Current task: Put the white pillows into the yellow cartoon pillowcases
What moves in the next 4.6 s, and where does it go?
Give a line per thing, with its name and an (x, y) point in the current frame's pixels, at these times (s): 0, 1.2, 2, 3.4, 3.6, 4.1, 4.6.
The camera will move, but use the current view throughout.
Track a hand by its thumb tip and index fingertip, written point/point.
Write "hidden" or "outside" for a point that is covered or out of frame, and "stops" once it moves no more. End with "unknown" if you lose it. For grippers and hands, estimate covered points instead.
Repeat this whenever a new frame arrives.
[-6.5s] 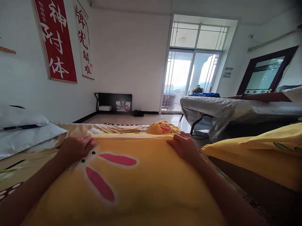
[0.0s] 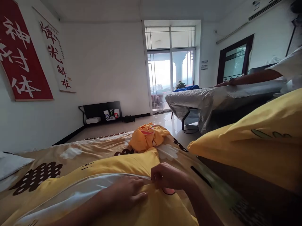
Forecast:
pillow in yellow bunny pillowcase: (109, 195) (107, 195) (103, 183) (82, 199) (83, 200) (86, 201) (83, 207)
left hand: (148, 196)/(150, 193) (142, 191)/(133, 207) (148, 178)/(150, 180) (150, 182)/(154, 178) (151, 182)/(152, 178) (148, 182)/(151, 177) (132, 183)/(136, 176)
right hand: (160, 187)/(156, 186) (157, 181)/(156, 184) (154, 176)/(154, 175) (152, 180)/(159, 178) (154, 181)/(159, 178) (152, 181)/(159, 178) (155, 183)/(160, 179)

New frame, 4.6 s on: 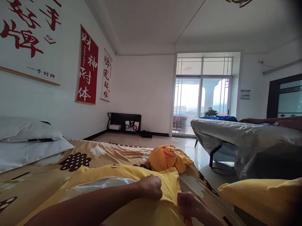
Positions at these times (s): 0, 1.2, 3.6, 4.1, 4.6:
pillow in yellow bunny pillowcase: (113, 200) (124, 208) (118, 202) (119, 201) (102, 202)
left hand: (157, 197)/(160, 193) (106, 186)/(100, 186) (69, 181)/(62, 186) (58, 185)/(56, 191) (75, 178)/(83, 166)
right hand: (179, 210)/(183, 209) (179, 217)/(182, 216) unknown

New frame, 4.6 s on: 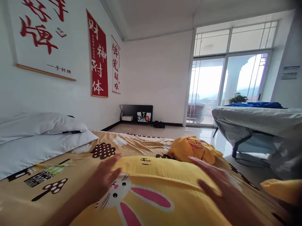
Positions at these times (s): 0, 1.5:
left hand: (118, 170)/(120, 159) (118, 179)/(112, 184)
right hand: (192, 185)/(186, 163) (202, 199)/(210, 209)

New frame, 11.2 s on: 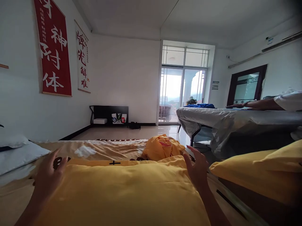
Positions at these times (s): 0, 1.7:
pillow in yellow bunny pillowcase: (123, 193) outside
left hand: (66, 157)/(64, 150) (108, 149)/(109, 143)
right hand: (183, 155)/(184, 148) (174, 163)/(171, 152)

